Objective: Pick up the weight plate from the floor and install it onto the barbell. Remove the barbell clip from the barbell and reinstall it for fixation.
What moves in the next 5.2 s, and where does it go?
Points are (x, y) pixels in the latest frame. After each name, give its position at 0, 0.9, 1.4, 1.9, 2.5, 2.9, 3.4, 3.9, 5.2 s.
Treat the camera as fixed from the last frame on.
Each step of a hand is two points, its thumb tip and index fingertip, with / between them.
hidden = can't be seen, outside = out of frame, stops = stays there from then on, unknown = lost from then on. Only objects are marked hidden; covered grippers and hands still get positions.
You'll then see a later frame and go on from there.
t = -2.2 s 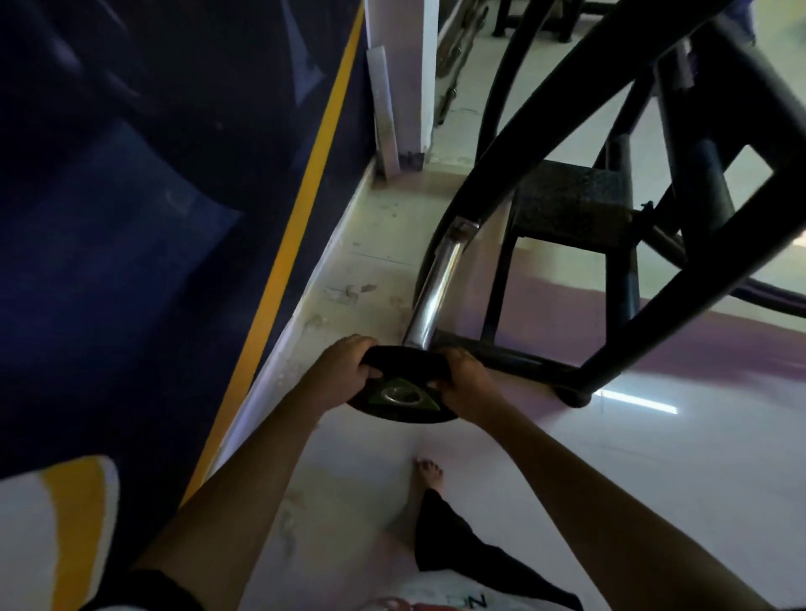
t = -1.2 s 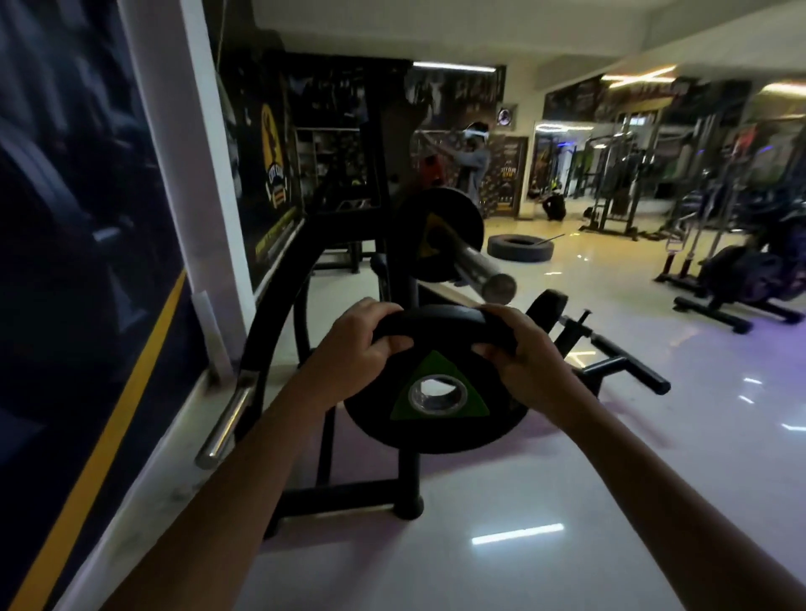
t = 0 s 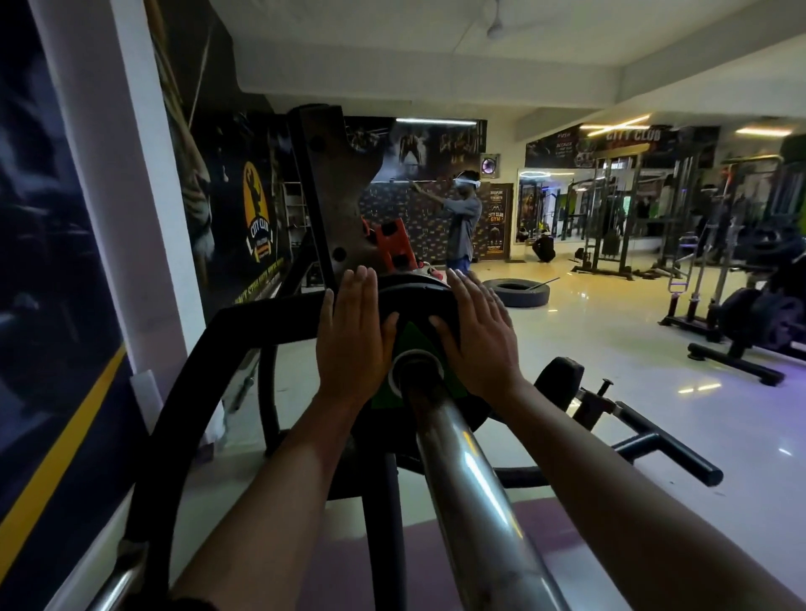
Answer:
black weight plate with green triangle: (416, 368) (409, 348) stops
red barbell clip: (393, 244) (393, 244) (393, 244) (393, 244) (393, 244) (393, 244) (393, 244) (393, 244) (441, 246)
left hand: (389, 305)/(369, 280) (407, 309)/(377, 258) (533, 423)/(470, 292) unknown
right hand: (434, 312)/(450, 275) (460, 317)/(478, 264) (624, 383)/(657, 271) outside outside (678, 339)/(670, 288) (524, 289)/(517, 252) (447, 265)/(438, 245) (470, 248)/(456, 244)

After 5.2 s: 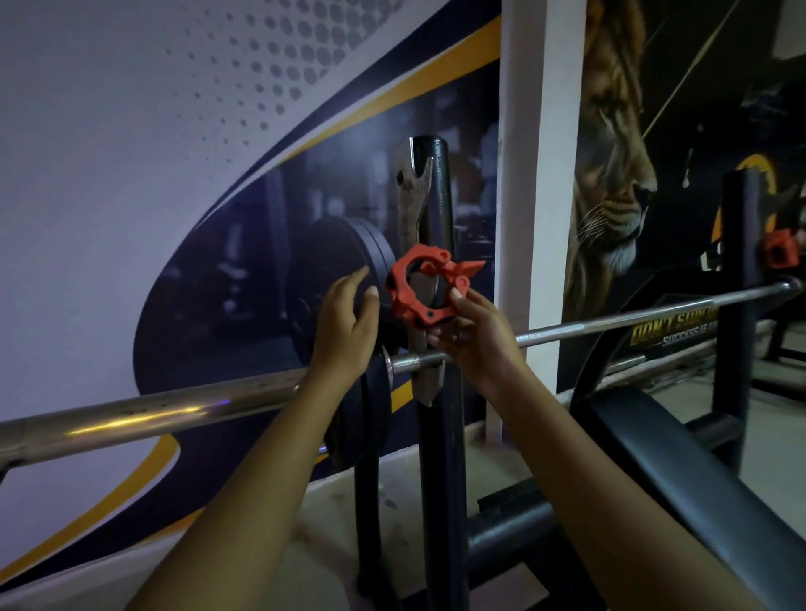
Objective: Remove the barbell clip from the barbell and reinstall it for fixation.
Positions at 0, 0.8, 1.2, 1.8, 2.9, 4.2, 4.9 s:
red barbell clip: (426, 286) outside outside (39, 435) (300, 383) (289, 376) (287, 383)
left hand: (371, 285)/(364, 262) outside outside (12, 423)/(52, 404) (292, 350)/(311, 355) (283, 351)/(304, 352) (90, 332)/(126, 278)
right hand: (445, 296)/(437, 288) outside/(16, 406) outside outside/(22, 414) (284, 388)/(298, 382) (269, 374)/(294, 348) (91, 335)/(115, 284)

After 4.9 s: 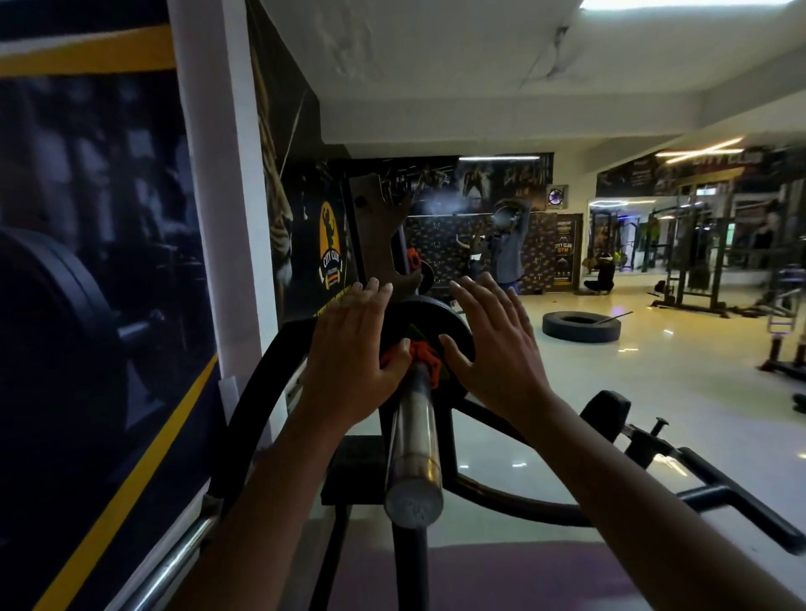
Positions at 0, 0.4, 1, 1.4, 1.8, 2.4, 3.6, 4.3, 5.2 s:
left hand: (407, 340)/(387, 285) (525, 431)/(491, 349) outside outside outside outside outside (705, 345)/(690, 340) (577, 320)/(567, 318)
right hand: (441, 332)/(457, 280) (582, 417)/(593, 336) outside outside outside outside outside (715, 347)/(708, 340) (577, 319)/(569, 317)

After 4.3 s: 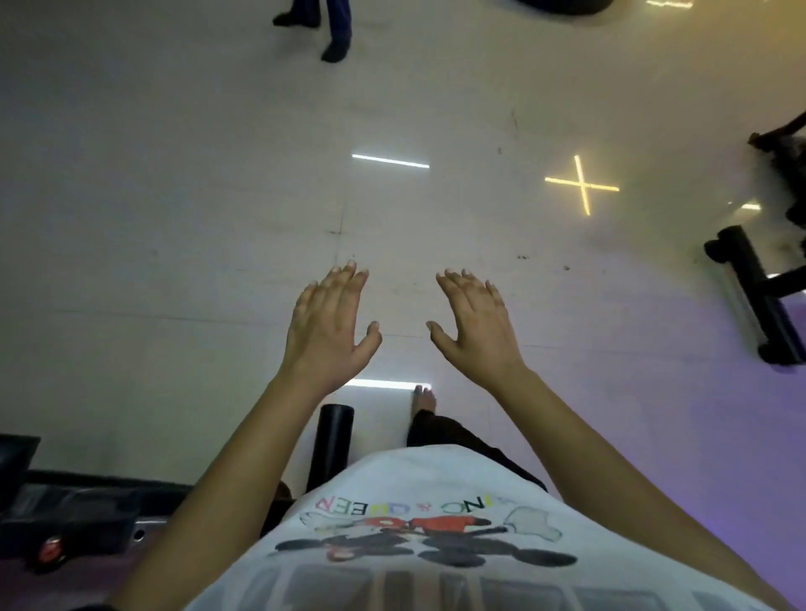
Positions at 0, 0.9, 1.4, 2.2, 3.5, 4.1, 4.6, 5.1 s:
left hand: (373, 324)/(359, 273) (158, 4)/outside outside outside unknown
right hand: (433, 321)/(443, 274) outside outside outside unknown

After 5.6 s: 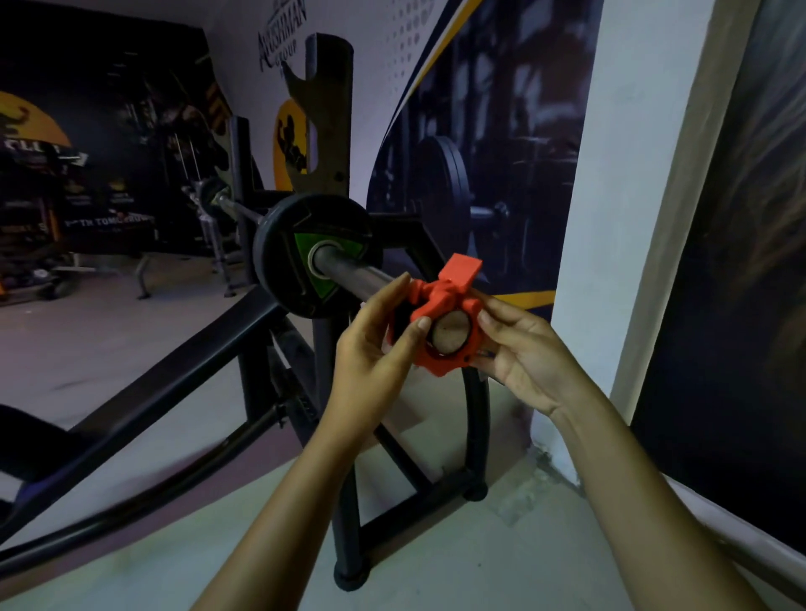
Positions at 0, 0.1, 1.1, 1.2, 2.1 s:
red barbell clip: (445, 326) (427, 312) (333, 253) stops
left hand: (428, 319)/(407, 277) (412, 305)/(394, 266) (322, 258)/(312, 241) (325, 277)/(313, 243) (324, 281)/(315, 226)
right hand: (476, 314)/(455, 292) (459, 304)/(443, 285) (352, 234)/(352, 221) (339, 231)/(330, 213) (327, 221)/(335, 186)

